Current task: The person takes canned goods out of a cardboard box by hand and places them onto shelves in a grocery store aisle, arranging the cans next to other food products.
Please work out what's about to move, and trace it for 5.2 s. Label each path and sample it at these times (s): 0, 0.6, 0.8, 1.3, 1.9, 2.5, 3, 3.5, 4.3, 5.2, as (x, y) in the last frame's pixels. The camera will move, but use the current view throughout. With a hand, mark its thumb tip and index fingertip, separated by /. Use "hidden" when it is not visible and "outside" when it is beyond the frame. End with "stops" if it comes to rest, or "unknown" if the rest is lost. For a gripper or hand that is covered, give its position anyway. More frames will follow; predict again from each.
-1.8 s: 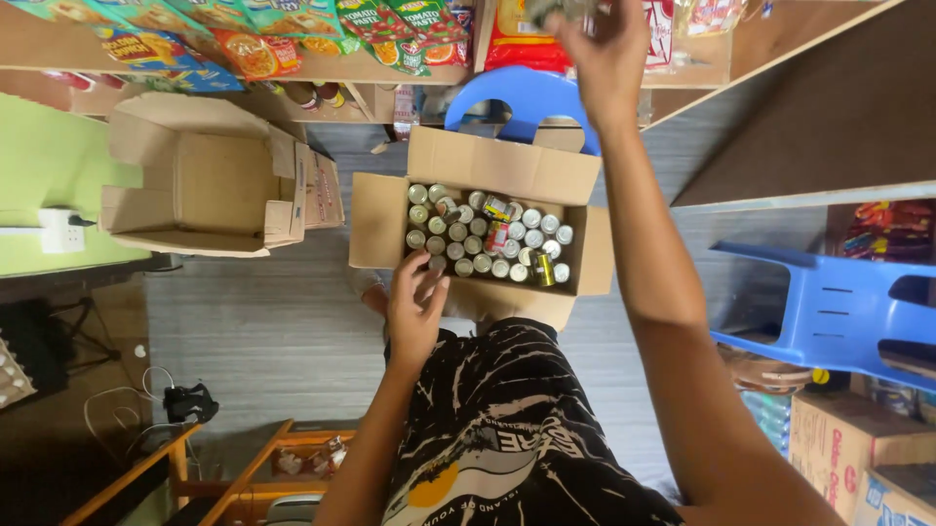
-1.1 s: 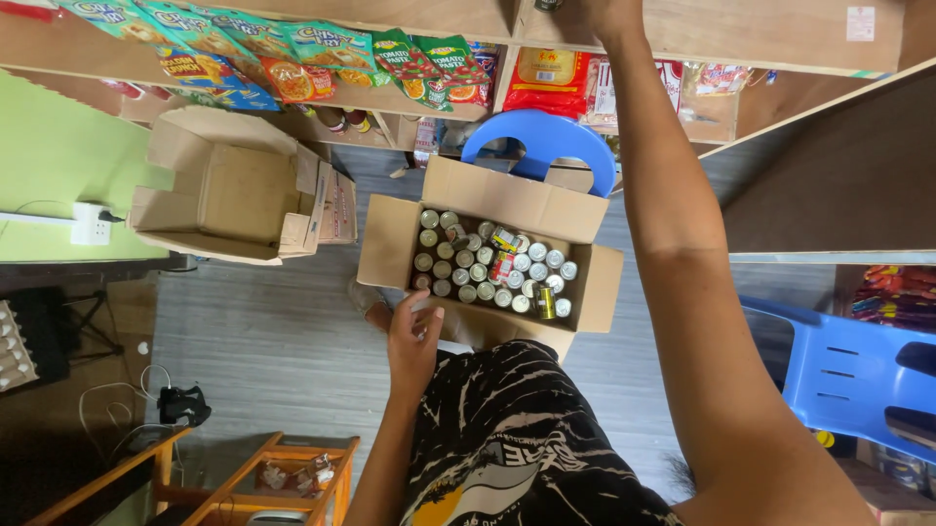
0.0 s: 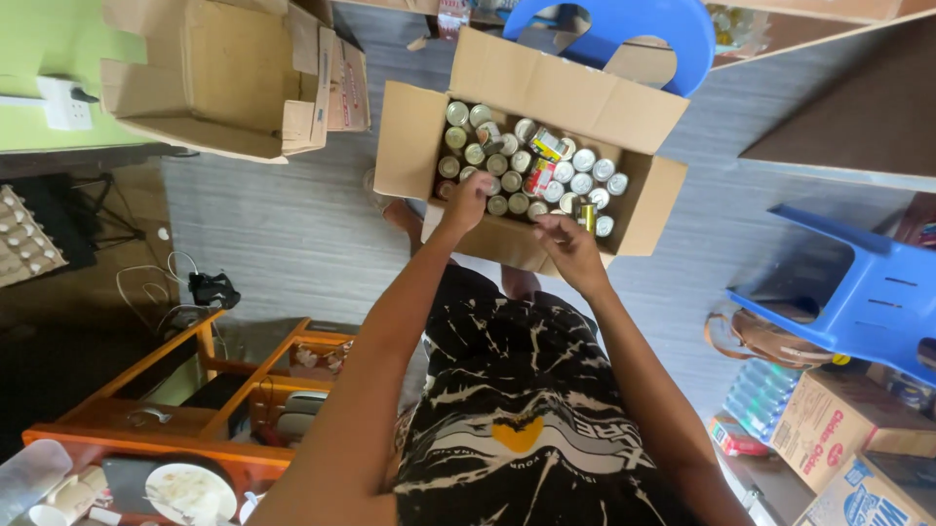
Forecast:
dark green labeled can: (488, 136) (488, 135) (493, 138) (471, 165) (509, 213) (549, 177) outside hidden hidden hidden
left hand: (484, 187)/(491, 176) (517, 166)/(507, 133) (514, 162)/(504, 133) (465, 177)/(463, 164) (474, 210)/(510, 208) (498, 222)/(515, 192) (469, 222)/(485, 201) (468, 221)/(482, 203) (466, 218)/(477, 201) (455, 247)/(455, 232)
right hand: (538, 236)/(538, 223) (540, 258)/(538, 241) (534, 258)/(533, 241) (522, 253)/(522, 235) (514, 239)/(524, 183) (556, 202)/(576, 147) outside outside unknown

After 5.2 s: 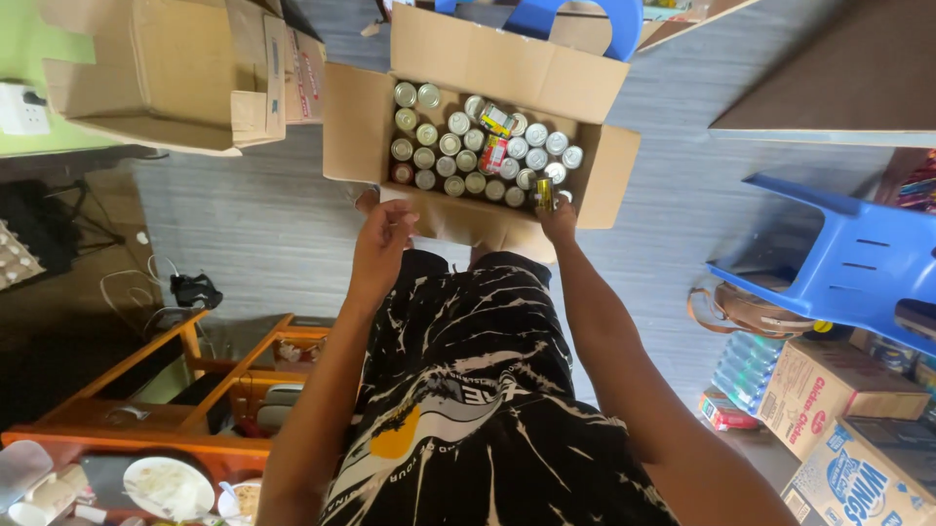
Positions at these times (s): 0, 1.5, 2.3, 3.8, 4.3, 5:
black and yellow Young's Town can: (496, 121) (482, 142) (324, 212) hidden hidden hidden
left hand: (409, 222)/(409, 207) (383, 273)/(377, 262) (388, 225)/(344, 136) unknown
right hand: (536, 207)/(554, 193) (478, 151)/(489, 120) (392, 183)/(401, 112) (429, 211)/(436, 168) (426, 215)/(431, 175) (445, 195)/(448, 165)

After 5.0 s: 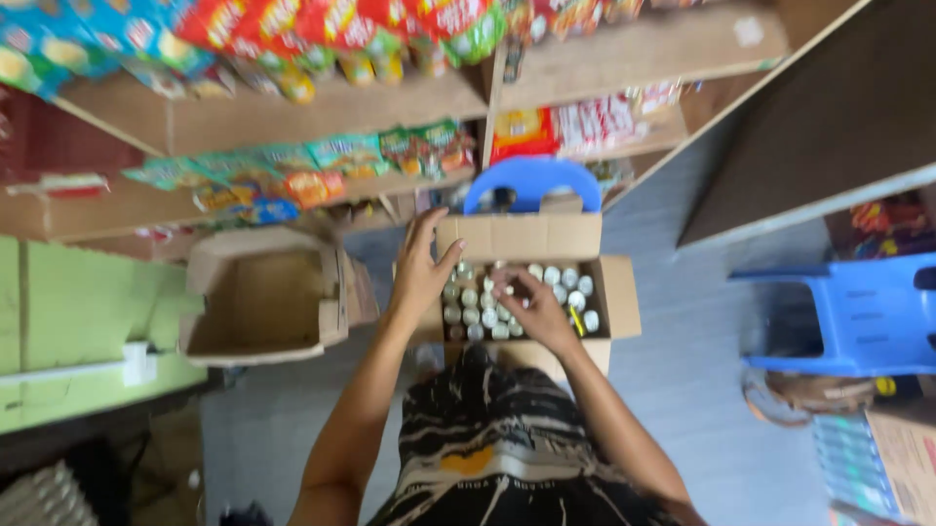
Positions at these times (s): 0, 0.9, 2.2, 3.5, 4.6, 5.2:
red labeled can: (519, 311) (519, 311) (461, 335) outside outside hidden
left hand: (462, 240)/(443, 207) (460, 329)/(449, 314) (463, 320)/(439, 305) outside outside (330, 199)/(293, 174)
right hand: (497, 295)/(494, 277) (522, 331)/(529, 328) (471, 348)/(450, 312) (419, 301)/(413, 257) (422, 306)/(416, 266) (458, 298)/(454, 271)

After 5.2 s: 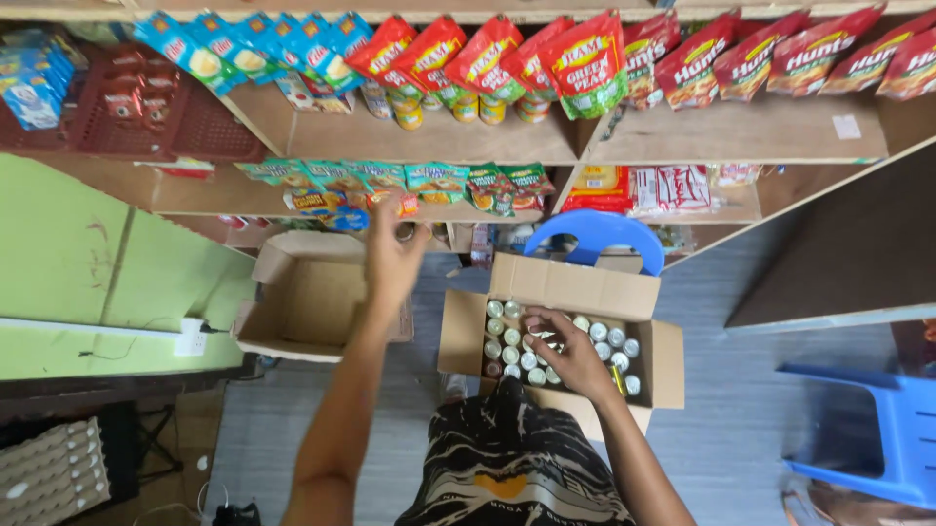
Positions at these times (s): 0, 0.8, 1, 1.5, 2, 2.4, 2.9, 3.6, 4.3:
olive gold labeled can: (616, 380) (616, 380) (616, 380) (608, 365) (604, 363) (593, 364) (578, 320) (630, 111) (626, 112)
left hand: (427, 221)/(398, 193) (513, 365)/(504, 346) (524, 369)/(514, 348) (551, 373)/(539, 355) (549, 384)/(537, 367) (542, 395)/(529, 378) (558, 368)/(543, 347) (547, 379)/(532, 359) (553, 374)/(537, 356)
right hand: (528, 340)/(528, 312) (565, 384)/(566, 367) (575, 386)/(581, 372) (605, 386)/(618, 375) (594, 380)/(618, 362) (585, 376)/(603, 368) (572, 334)/(576, 317) (612, 130)/(635, 94) (610, 134)/(627, 108)

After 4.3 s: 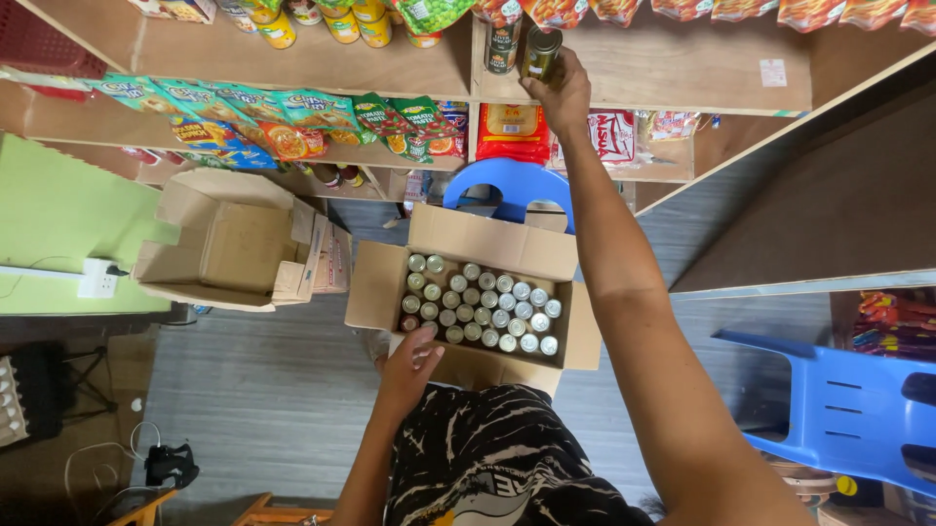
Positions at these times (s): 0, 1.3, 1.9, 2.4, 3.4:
bright green Fresca can: (548, 345) (545, 333) (540, 334) (496, 322) (736, 281)
left hand: (440, 351)/(428, 330) (434, 366)/(425, 345) (434, 365)/(426, 346) (491, 346)/(486, 297) (644, 305)/(696, 198)
right hand: (525, 80)/(546, 48) (535, 350)/(550, 326) (536, 351)/(552, 328) (507, 342)/(505, 297) (665, 259)/(759, 191)

